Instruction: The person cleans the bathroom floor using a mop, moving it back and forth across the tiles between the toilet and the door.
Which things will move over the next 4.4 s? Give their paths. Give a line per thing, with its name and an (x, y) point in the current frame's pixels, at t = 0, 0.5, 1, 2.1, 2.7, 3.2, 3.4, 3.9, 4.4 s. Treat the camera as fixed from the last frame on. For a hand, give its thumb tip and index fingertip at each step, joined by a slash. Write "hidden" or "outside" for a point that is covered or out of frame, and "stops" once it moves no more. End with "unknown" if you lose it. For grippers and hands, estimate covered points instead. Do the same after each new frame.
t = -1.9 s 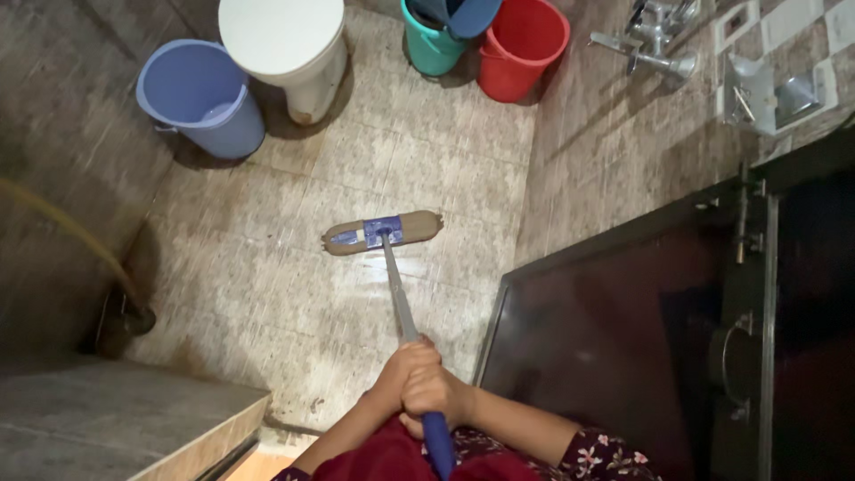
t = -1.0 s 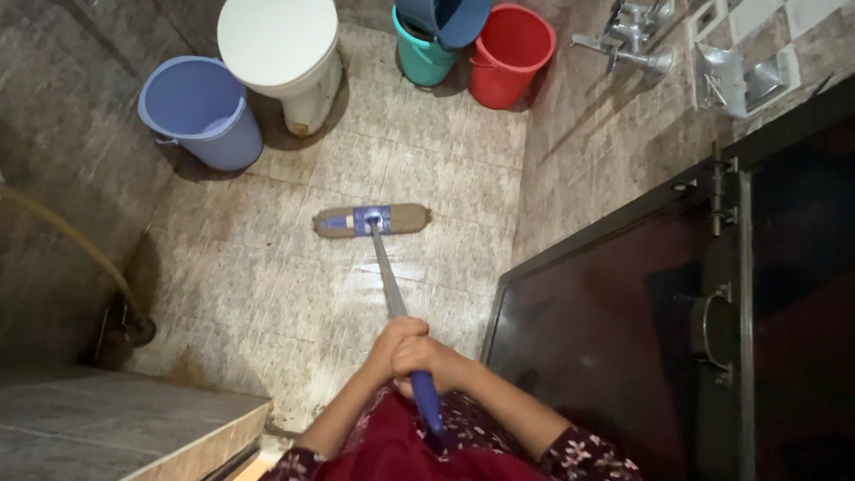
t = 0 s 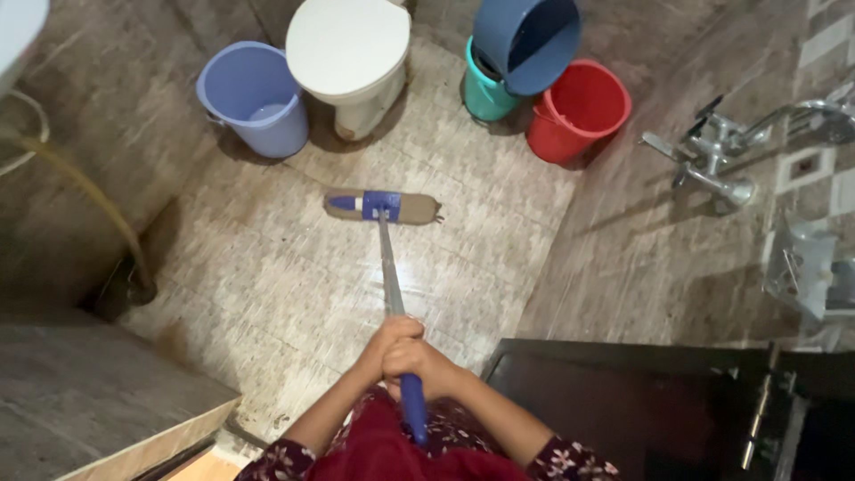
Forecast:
flat mop with grey pole and blue grip: (389, 262) (388, 276) (370, 265) (344, 274) (328, 338) (325, 276) (322, 286) (332, 336) (340, 280)
left hand: (417, 347)/(408, 342) (423, 356)/(417, 354) (399, 342)/(392, 338) (372, 362)/(367, 356) (376, 421)/(370, 414) (368, 360)/(359, 351) (364, 364)/(358, 361) (372, 423)/(365, 421) (379, 360)/(375, 360)
right hand: (394, 390)/(403, 383) (401, 397)/(419, 394) (378, 382)/(382, 379) (347, 400)/(354, 393) (322, 464)/(350, 461) (332, 384)/(348, 385) (329, 407)/(343, 403) (322, 479)/(343, 475) (346, 406)/(357, 403)

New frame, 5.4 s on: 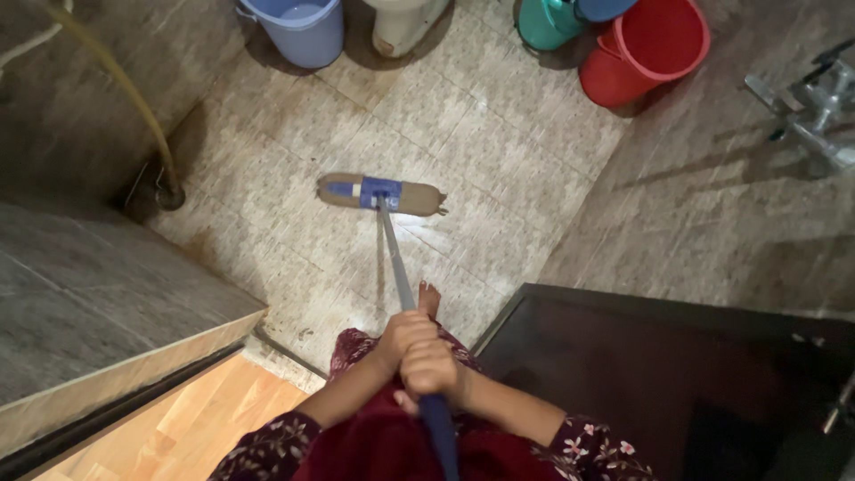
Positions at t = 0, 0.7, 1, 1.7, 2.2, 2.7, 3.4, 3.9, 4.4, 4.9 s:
flat mop with grey pole and blue grip: (395, 254) (383, 243) (385, 259) (382, 202) (371, 263) (387, 169) (405, 172) (364, 175) (371, 234) (340, 215)
left hand: (434, 343)/(429, 340) (425, 323)/(420, 320) (426, 338)/(431, 331) (423, 280)/(408, 284) (415, 354)/(403, 347) (431, 263)/(420, 263) (460, 237)/(455, 240) (445, 247)/(436, 249) (447, 294)/(440, 291) (423, 290)/(410, 291)
right hand: (396, 389)/(422, 391) (391, 372)/(403, 372) (385, 388)/(410, 391) (394, 331)/(409, 328) (381, 400)/(403, 400) (418, 301)/(427, 297) (479, 282)/(481, 269) (440, 287)/(446, 278) (444, 343)/(452, 333) (413, 337)/(418, 330)

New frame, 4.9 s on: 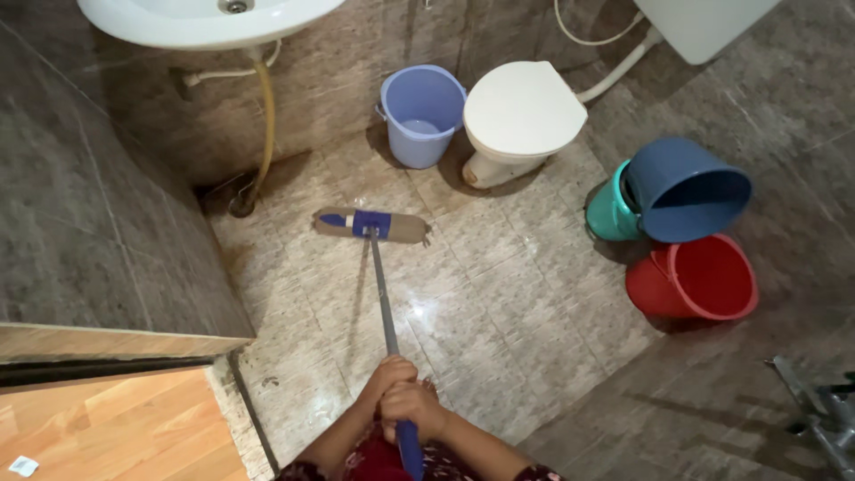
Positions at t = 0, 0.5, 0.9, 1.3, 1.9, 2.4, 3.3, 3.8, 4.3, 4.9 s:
flat mop with grey pole and blue grip: (382, 290) (384, 311) (383, 321) (389, 271) (442, 280) (433, 242) (440, 236) (434, 190) (497, 201) (498, 202)
left hand: (415, 389)/(403, 384) (419, 396)/(406, 388) (414, 423)/(408, 416) (408, 364)/(404, 353) (486, 359)/(474, 354) (466, 314)/(457, 311) (486, 305)/(479, 305) (487, 246)/(479, 252) (562, 232)/(559, 225) (546, 217)/(551, 235)
right hand: (390, 430)/(398, 425) (390, 437)/(402, 434) (373, 468)/(396, 463) (388, 394)/(398, 387) (473, 389)/(489, 380) (463, 346)/(475, 337) (502, 332)/(510, 323) (503, 272)/(509, 262) (611, 261)/(610, 249) (605, 240)/(607, 229)

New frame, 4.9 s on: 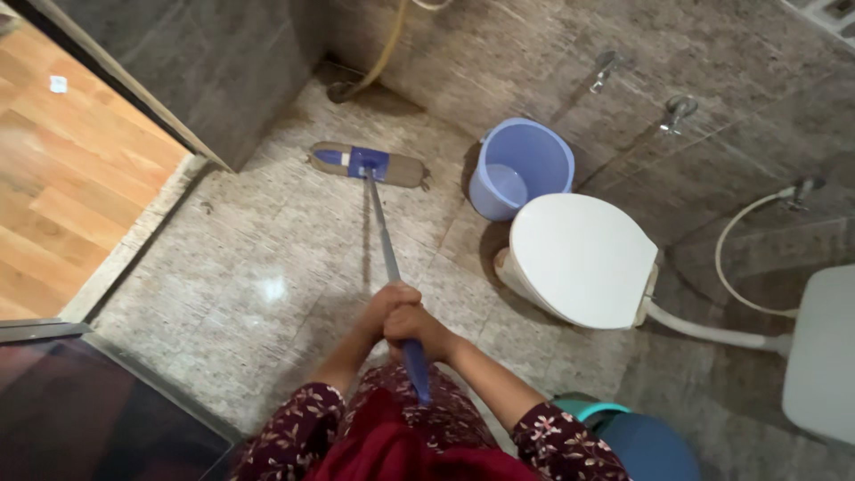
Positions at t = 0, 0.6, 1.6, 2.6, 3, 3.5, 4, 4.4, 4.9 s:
flat mop with grey pole and blue grip: (382, 226) (389, 306) (430, 358) (480, 329) (452, 301) (453, 327) (413, 359) (404, 334) (464, 389)
left hand: (417, 296)/(403, 313) (437, 378)/(433, 374) (491, 418)/(485, 407) (558, 401)/(546, 379) (526, 355)/(522, 355) (539, 392)/(532, 386) (497, 411)/(490, 408) (483, 394)/(479, 392) (535, 439)/(531, 435)
right hand: (393, 354)/(406, 348) (425, 444)/(439, 433) outside/(499, 474) (580, 443)/(586, 427) (544, 401)/(555, 394) (562, 445)/(563, 429) outside/(527, 467) (505, 440)/(505, 439) outside

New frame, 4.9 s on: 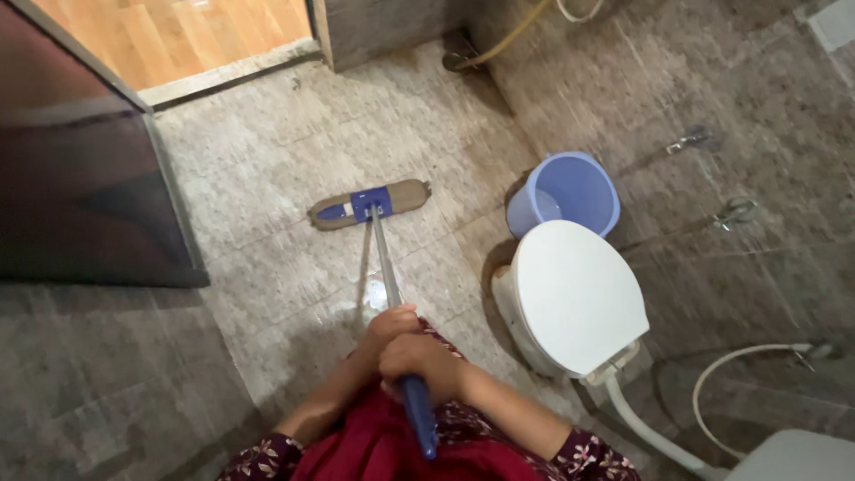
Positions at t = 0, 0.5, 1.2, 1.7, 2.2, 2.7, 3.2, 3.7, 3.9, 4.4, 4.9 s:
flat mop with grey pole and blue grip: (383, 257) (408, 212) (398, 228) (414, 202) (397, 212) (398, 244) (415, 206) (402, 222) (403, 236) (398, 202) (405, 189)
left hand: (414, 342)/(414, 338) (443, 299)/(437, 299) (427, 323)/(430, 305) (446, 287)/(448, 279) (420, 306)/(417, 305) (440, 343)/(437, 335) (439, 300)/(436, 299) (433, 321)/(437, 305) (435, 324)/(431, 315) (422, 291)/(417, 289) (433, 284)/(432, 276)
right hand: (391, 399)/(406, 391) (425, 343)/(442, 335) (407, 358)/(431, 353) (430, 320)/(445, 314) (402, 347)/(413, 343) (414, 390)/(431, 383) (436, 341)/(434, 331) (404, 350)/(422, 347) (408, 359)/(430, 355) (403, 328)/(414, 317) (418, 318)/(428, 310)

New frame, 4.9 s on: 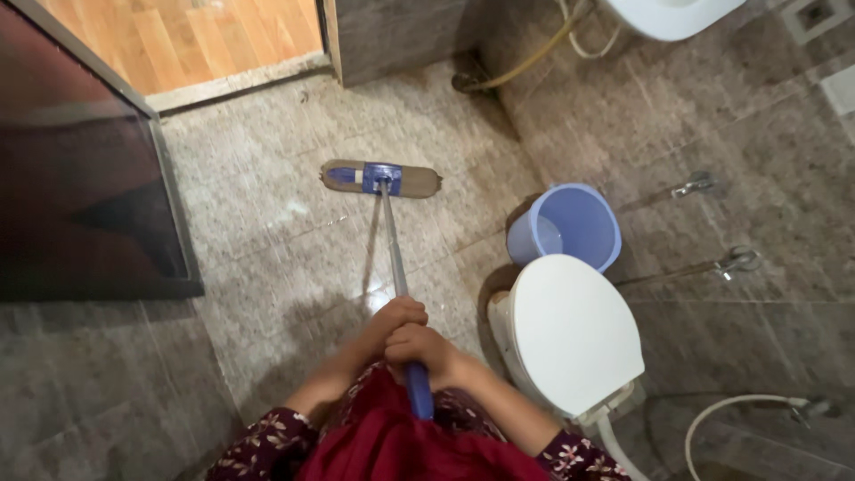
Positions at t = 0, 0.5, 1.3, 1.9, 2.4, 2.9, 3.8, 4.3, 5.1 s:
flat mop with grey pole and blue grip: (393, 240) (396, 265) (411, 302) (405, 255) (401, 251) (401, 287) (431, 260) (380, 333) (386, 335)
left hand: (416, 336)/(416, 327) (425, 360)/(415, 360) (405, 398)/(422, 384) (437, 343)/(429, 348) (418, 345)/(419, 340) (435, 385)/(427, 380) (466, 346)/(470, 338) (442, 411)/(432, 414) (451, 394)/(448, 403)
right hand: (397, 375)/(407, 368) (385, 404)/(399, 398) (405, 440)/(412, 432) (408, 387)/(429, 382) (399, 395)/(401, 385) (410, 438)/(429, 431) (461, 396)/(472, 386) outside/(440, 472) (448, 480)/(450, 460)

